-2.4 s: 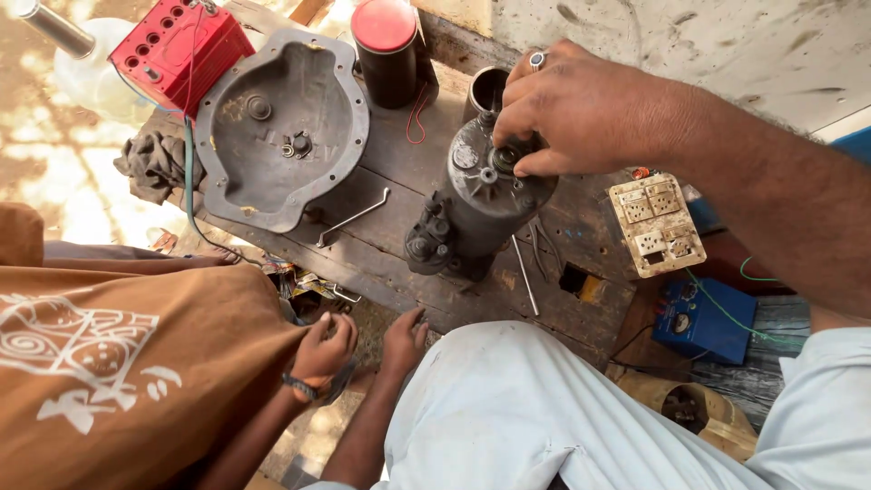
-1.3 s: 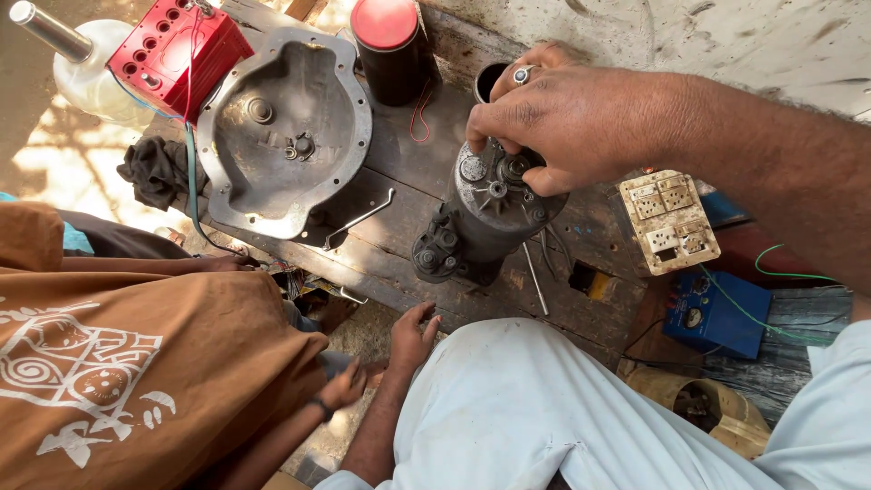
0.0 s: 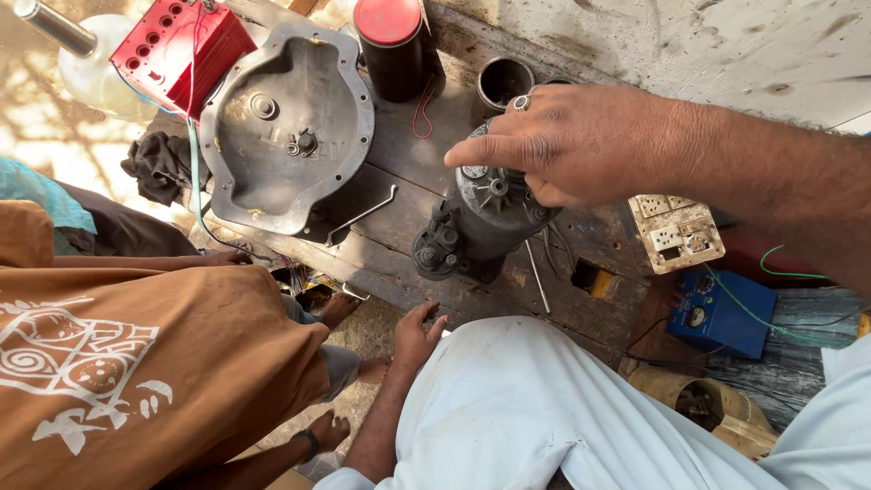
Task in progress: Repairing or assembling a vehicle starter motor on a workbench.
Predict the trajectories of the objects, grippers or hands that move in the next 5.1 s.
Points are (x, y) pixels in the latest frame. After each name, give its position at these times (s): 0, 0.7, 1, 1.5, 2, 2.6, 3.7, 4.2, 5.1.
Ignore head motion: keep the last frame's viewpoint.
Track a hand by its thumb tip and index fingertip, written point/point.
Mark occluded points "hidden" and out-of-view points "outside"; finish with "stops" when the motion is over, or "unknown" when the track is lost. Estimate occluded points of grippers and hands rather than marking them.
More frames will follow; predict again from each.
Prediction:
left hand: (446, 318)/(436, 302) (447, 317)/(437, 302) (448, 319)/(438, 303) (449, 319)/(440, 304) (450, 320)/(440, 304) (452, 321)/(441, 304) (494, 304)/(504, 280) (549, 293)/(577, 323) (458, 204)/(439, 183)
right hand: (536, 167)/(447, 152) (542, 183)/(438, 145) (544, 180)/(434, 149) (537, 181)/(421, 157) (543, 184)/(424, 150) (543, 187)/(426, 151) (542, 184)/(429, 154) (543, 172)/(430, 144) (503, 162)/(416, 95)

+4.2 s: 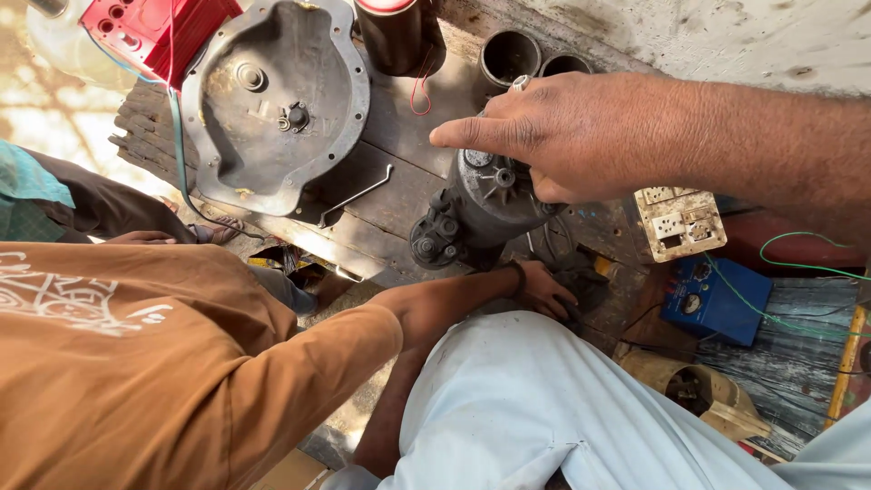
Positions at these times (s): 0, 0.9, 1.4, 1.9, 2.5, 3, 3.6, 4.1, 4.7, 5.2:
dark cloth rag: (580, 289) (580, 289) (580, 289) (580, 289) (580, 289) (580, 289) (580, 289) (587, 298) (667, 283) (685, 299)
small silver nut: hidden (483, 138) (487, 133) (484, 133) (477, 129) (459, 111) (260, 110) (299, 119) stops
left hand: (545, 276)/(573, 305) (459, 202)/(438, 179) (481, 155)/(465, 126) (475, 154)/(458, 123) (474, 152)/(458, 124) (453, 130)/(437, 112) (251, 117)/(240, 121) (283, 157)/(245, 146) (607, 281)/(613, 265) (610, 283)/(598, 279)
right hand: (549, 164)/(427, 131) (506, 153)/(412, 80) (512, 148)/(447, 58) (520, 149)/(457, 53) (508, 142)/(471, 35) (484, 120)/(473, 30) (567, 111)/(571, 105) (573, 325)/(574, 294) (633, 302)/(642, 273) (642, 302)/(670, 270)

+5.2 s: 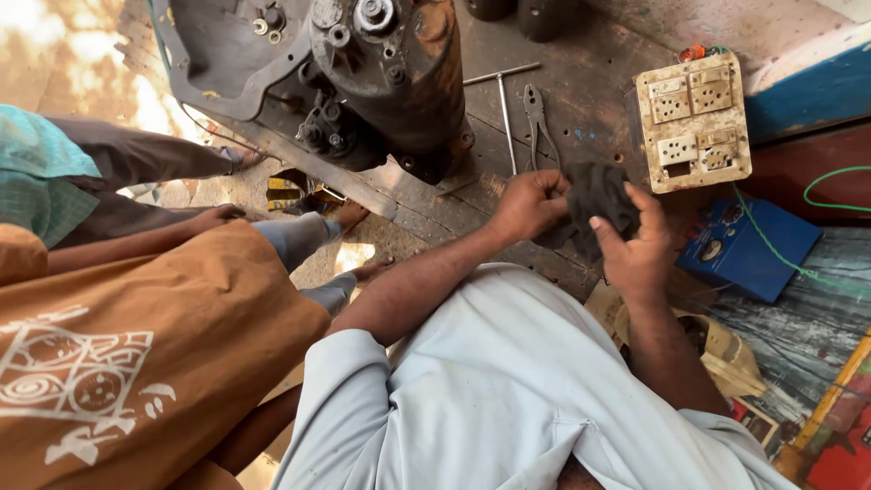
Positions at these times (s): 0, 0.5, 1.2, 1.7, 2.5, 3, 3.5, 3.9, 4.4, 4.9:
silver offset ring spanner: hidden hidden (347, 114) (352, 220) (329, 233) (479, 256) (482, 226) (476, 217) (497, 53) outside
dark cloth rag: (596, 204) (617, 218) (520, 244) (531, 383) stops
left hand: (573, 204)/(563, 201) (514, 232)/(517, 196) (367, 213)/(373, 215) (385, 215)/(366, 193) (357, 227)/(374, 208) (434, 245)/(458, 214) (405, 249)/(396, 164) (377, 265)/(374, 158) (344, 84)/(357, 18) outside
right hand: (592, 221)/(625, 184) (603, 226)/(623, 200) (576, 229)/(592, 187) (567, 236)/(580, 195) (515, 244)/(513, 205) (512, 286)/(493, 255) (523, 257)/(517, 235) (549, 219)/(519, 213) (570, 106)/(548, 76) (583, 37)/(551, 12)

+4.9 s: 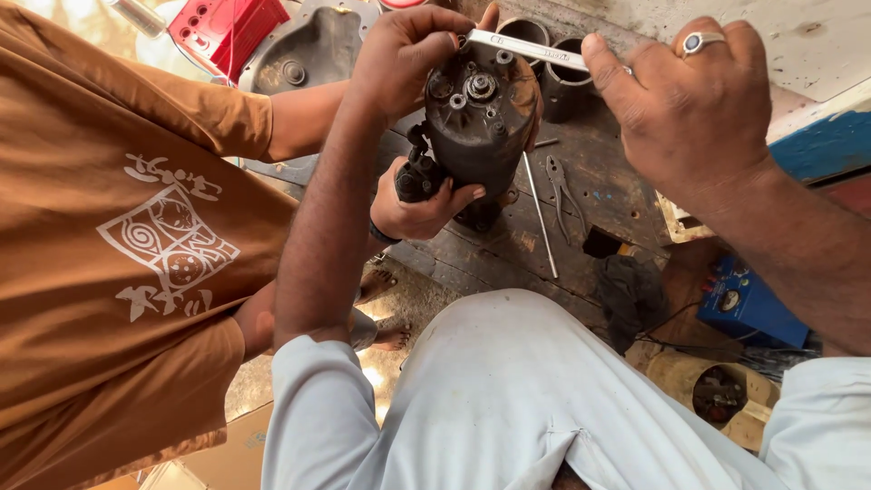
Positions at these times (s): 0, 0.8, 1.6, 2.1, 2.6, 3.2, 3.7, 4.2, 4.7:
silver offset ring spanner: (544, 53) (584, 56) (595, 53) (605, 50) (550, 89) (463, 150) (701, 198) (665, 176) (634, 166)
left hand: (453, 40)/(468, 28) (466, 41)/(478, 37) (508, 79)/(486, 33) (503, 107)/(488, 36) (524, 124)/(465, 27) (526, 110)/(503, 28) (492, 77)/(494, 60) (483, 64)/(488, 50) (488, 67)/(466, 67)
right hand: (629, 70)/(604, 53) (667, 64)/(650, 53) outside/(709, 28) outside/(741, 37) unknown

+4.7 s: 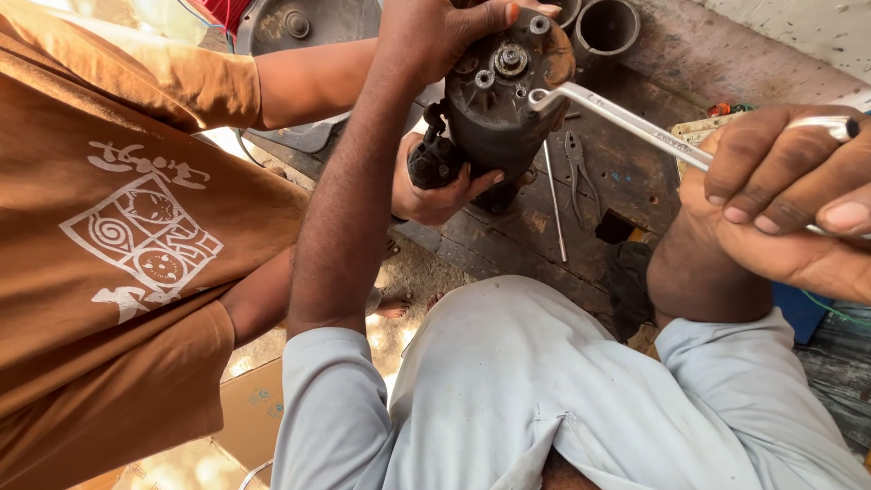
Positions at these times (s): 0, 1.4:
silver offset ring spanner: (667, 142) (659, 119)
left hand: (512, 10)/(485, 7) (517, 24)/outside
right hand: outside/(810, 221) outside/(798, 150)

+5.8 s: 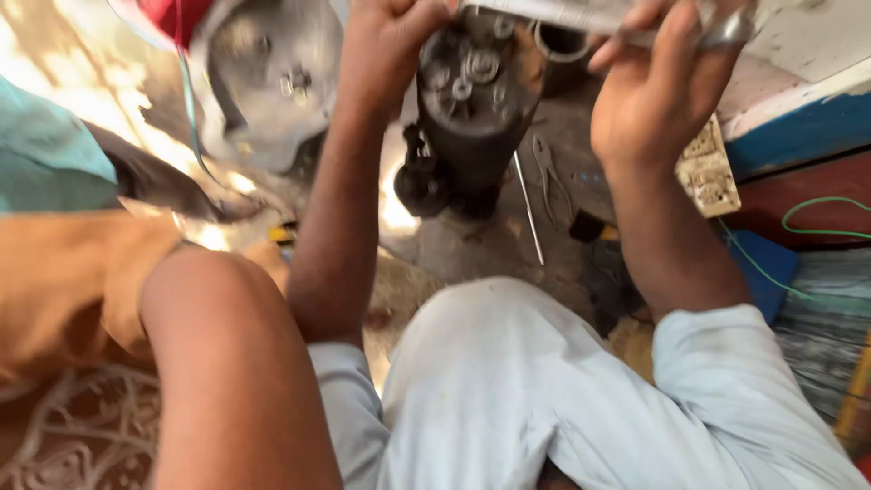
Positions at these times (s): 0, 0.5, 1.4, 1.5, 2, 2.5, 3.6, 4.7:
silver offset ring spanner: (585, 18) outside (441, 110) (510, 60) outside (398, 121) (653, 28) (593, 149)
left hand: (450, 1)/(457, 5) outside/(442, 7) outside outside outside (392, 24)/(409, 8) (400, 17)/(410, 9) (403, 11)/outside
right hand: (688, 17)/outside outside (410, 143)/(427, 113) (477, 86)/(483, 67) outside (389, 131)/(384, 116) (713, 27)/(689, 19) (619, 170)/(597, 149)

